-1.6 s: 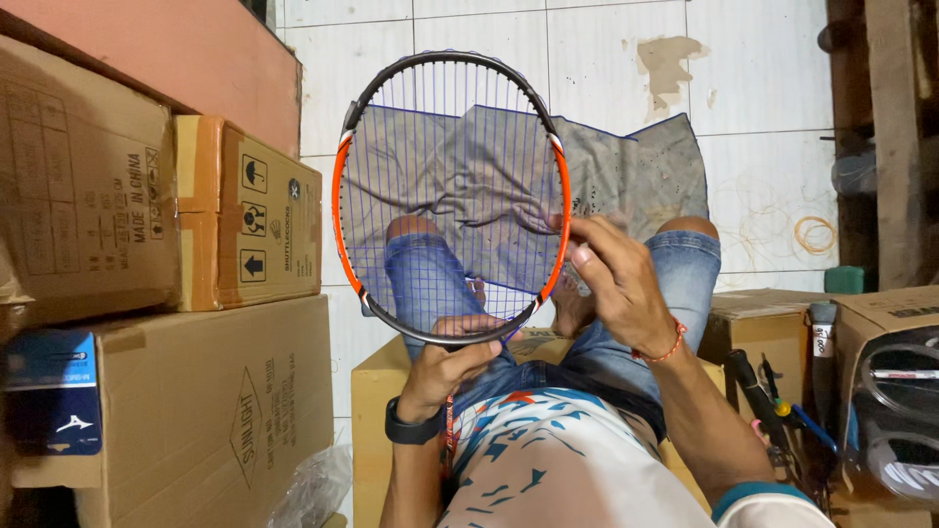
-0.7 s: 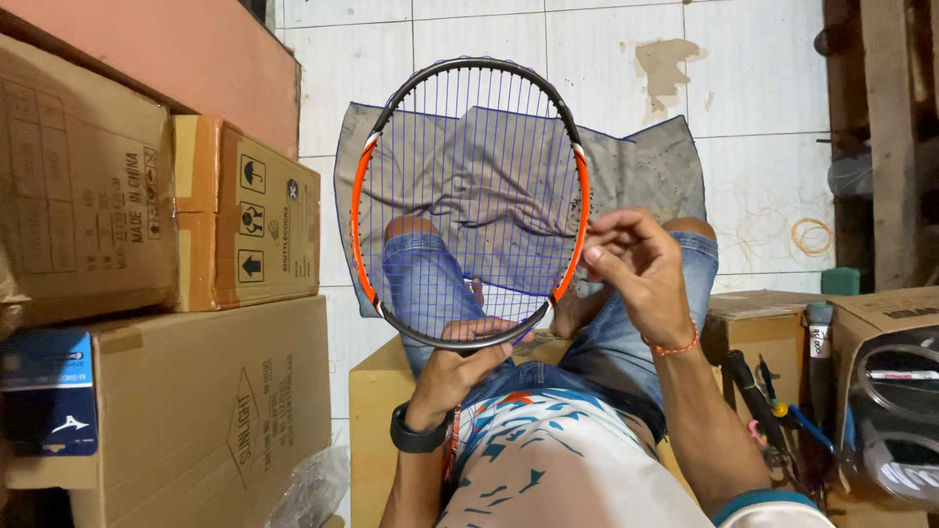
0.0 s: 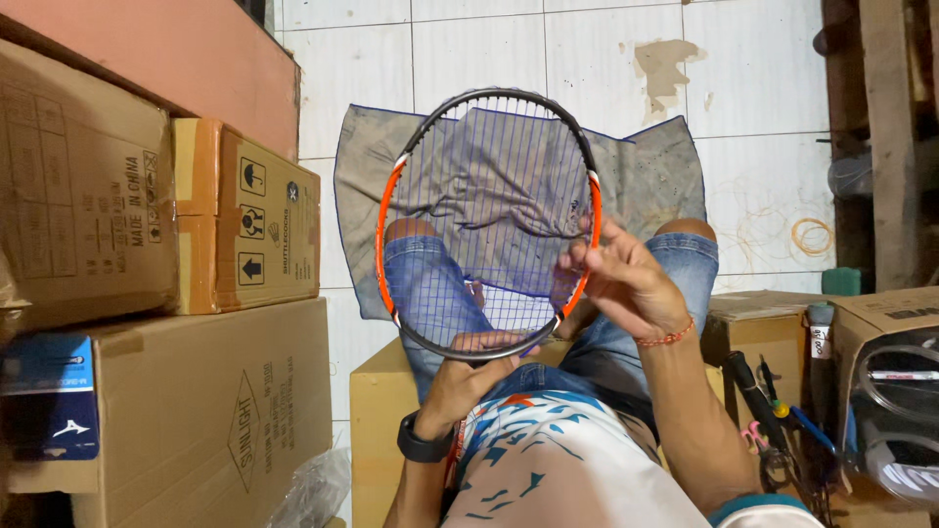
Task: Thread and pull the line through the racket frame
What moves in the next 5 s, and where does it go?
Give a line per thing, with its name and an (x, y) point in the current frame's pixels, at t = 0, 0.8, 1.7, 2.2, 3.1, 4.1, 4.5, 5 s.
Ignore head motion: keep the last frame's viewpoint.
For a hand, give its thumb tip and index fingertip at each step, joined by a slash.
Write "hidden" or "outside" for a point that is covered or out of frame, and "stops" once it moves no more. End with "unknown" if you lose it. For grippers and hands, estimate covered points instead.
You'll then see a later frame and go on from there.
orange and black badminton racket: (489, 223) (511, 286) (518, 342) (527, 342) (522, 347) stops
thin blue racket string: (572, 255) (585, 271) (574, 305) (567, 291) (548, 282) (518, 285) (512, 294) (512, 298)
left hand: (525, 355)/(535, 348) (437, 344)/(428, 296) (480, 281)/(502, 253) (490, 283)/(513, 256) (502, 289)/(527, 259) (500, 286)/(513, 263) (508, 289)/(514, 284) (504, 300)/(508, 295)
right hand: (587, 253)/(577, 218) (593, 274)/(580, 232) (583, 306)/(584, 277) (575, 291)/(584, 263) (559, 281)/(570, 248) (536, 289)/(526, 242) (522, 290)/(502, 236) (521, 304)/(486, 238)

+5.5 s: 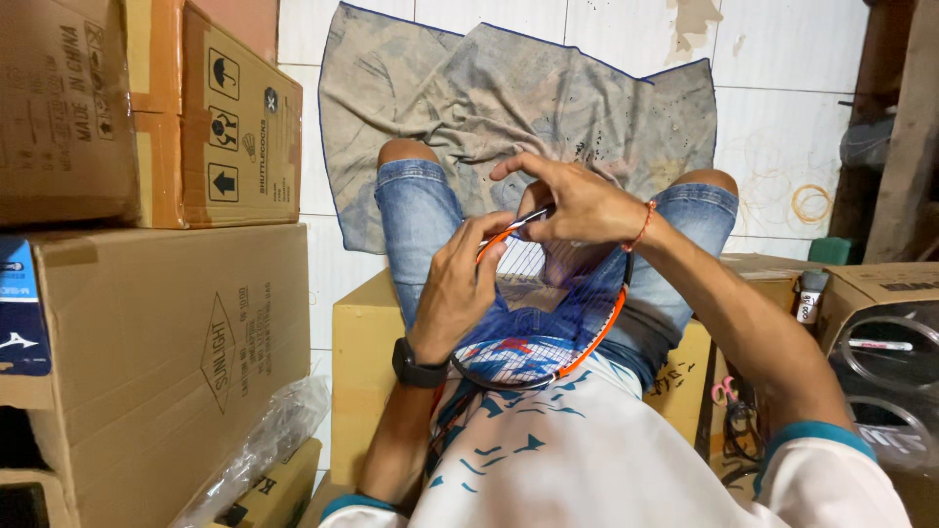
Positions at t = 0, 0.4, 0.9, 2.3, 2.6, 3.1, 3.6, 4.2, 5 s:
orange and black badminton racket: (540, 296) (544, 295) (550, 294) (600, 197) (514, 89) (318, 77) (508, 73) (363, 65) (474, 58)
thin blue racket string: (521, 235) (523, 237) (495, 257) (594, 198) (622, 190) (488, 142) (511, 135) (454, 132) (469, 126)
left hand: (500, 240)/(513, 219) (504, 248)/(514, 241) (484, 247)/(489, 246) (533, 282)/(564, 308) (507, 261)/(546, 283) (432, 226)/(459, 215) (514, 242)/(535, 226) (450, 233)/(470, 211) (501, 235)/(523, 217)
right hand: (527, 239)/(491, 180) (536, 242)/(486, 171) (499, 260)/(508, 261) (638, 200)/(611, 203) (769, 205)/(750, 210) (720, 138)/(716, 146) (638, 137)/(632, 124) (663, 148)/(665, 143) (651, 135)/(653, 106)

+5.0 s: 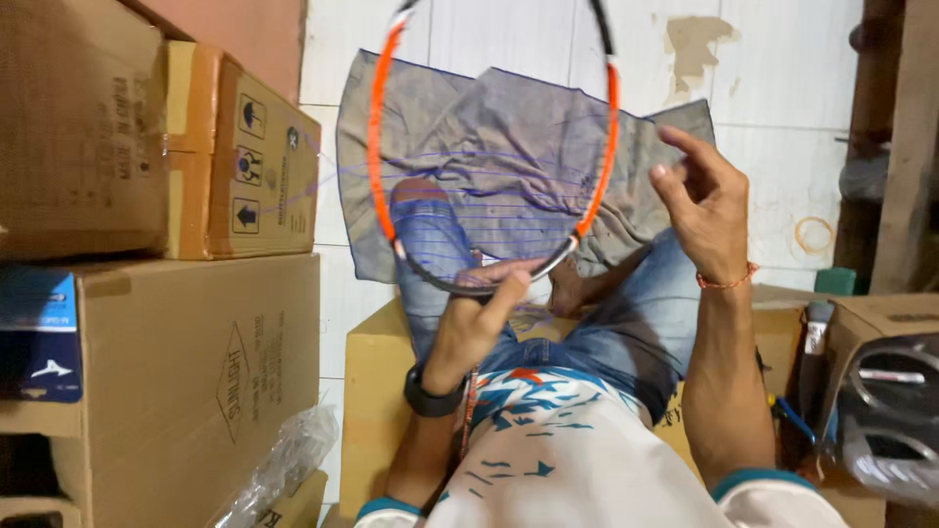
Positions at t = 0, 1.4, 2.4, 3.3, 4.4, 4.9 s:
orange and black badminton racket: (493, 125) (494, 162) (499, 193) (519, 202) (528, 285) (544, 314)
thin blue racket string: (484, 176) (615, 245) (634, 262) (621, 236) (618, 256) (609, 284)
left hand: (515, 277)/(535, 261) (531, 310)/(537, 297) (529, 355)/(546, 343) (538, 348)/(543, 323) (516, 404)/(507, 405) (524, 231)/(549, 214)
right hand: (652, 186)/(653, 161) (656, 251)/(633, 247) (654, 258)/(639, 273) (614, 237)/(627, 209) (630, 261)/(624, 213) (617, 288)/(616, 260)

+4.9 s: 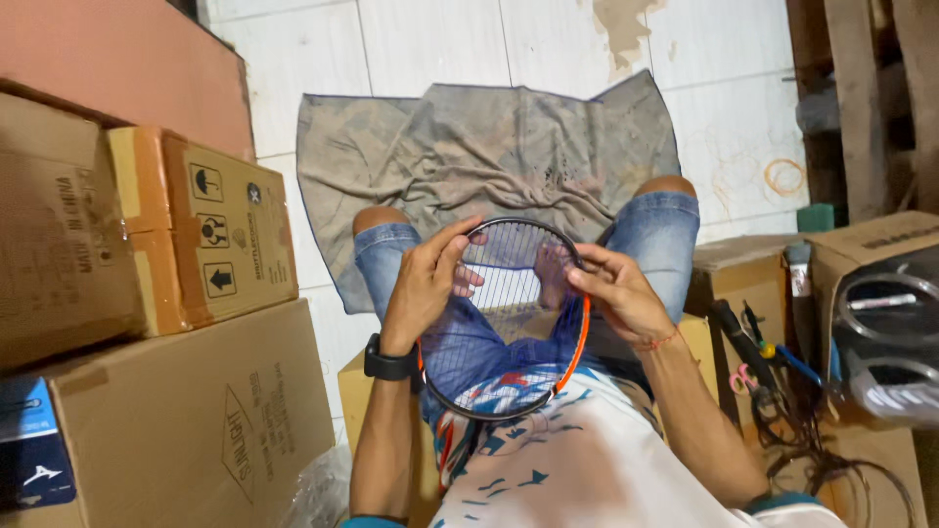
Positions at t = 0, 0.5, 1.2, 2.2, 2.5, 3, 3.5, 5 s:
orange and black badminton racket: (502, 317) (498, 329) (512, 326) (504, 334) (500, 338) (501, 340) (500, 340) (519, 330)
thin blue racket string: (562, 273) (552, 278) (548, 268) (514, 264) (501, 263) (489, 271) (482, 281) (471, 324)
left hand: (460, 241)/(482, 219) (456, 265)/(478, 239) (475, 270)/(494, 242) (477, 271)/(493, 244) (477, 275)/(494, 248) (472, 280)/(477, 255) (474, 283)/(477, 283) (450, 310)/(454, 302)
right hand: (570, 275)/(564, 248) (560, 278)/(559, 246) (555, 263)/(569, 234) (528, 265)/(528, 223) (517, 263)/(513, 218) (501, 270)/(487, 223) (491, 284)/(458, 229) (481, 329)/(491, 326)

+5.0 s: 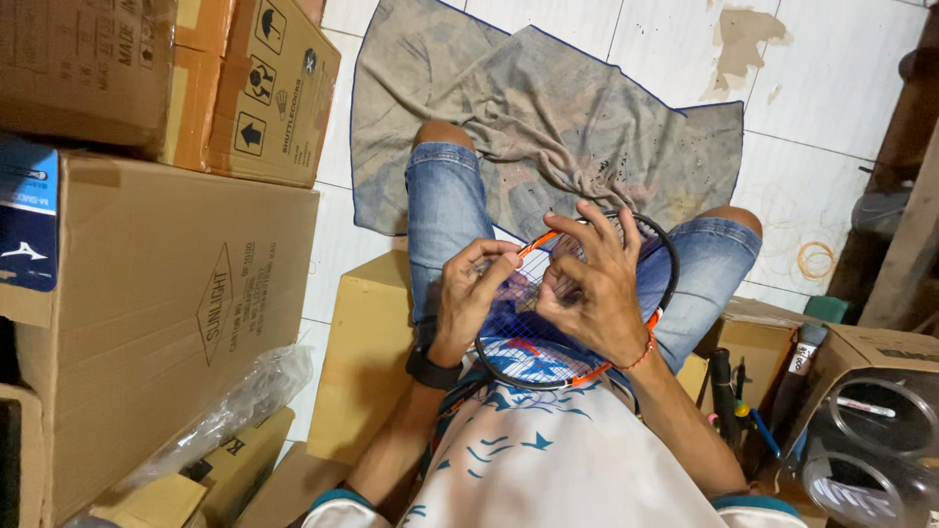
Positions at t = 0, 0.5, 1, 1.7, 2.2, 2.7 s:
orange and black badminton racket: (575, 299) (574, 298) (571, 296) (586, 299) (683, 161) (480, 20)
thin blue racket string: (528, 276) (524, 276) (520, 274) (519, 249) (731, 236) (457, 56)
left hand: (510, 254)/(513, 247) (506, 262)/(506, 246) (502, 262)/(502, 250) (492, 247)/(510, 241) (589, 283)/(598, 323) (523, 223)/(551, 237)
right hand: (540, 284)/(553, 284) (538, 283)/(547, 282) (532, 278)/(541, 279) (523, 249)/(526, 253) outside/(911, 306) (809, 171)/(799, 205)

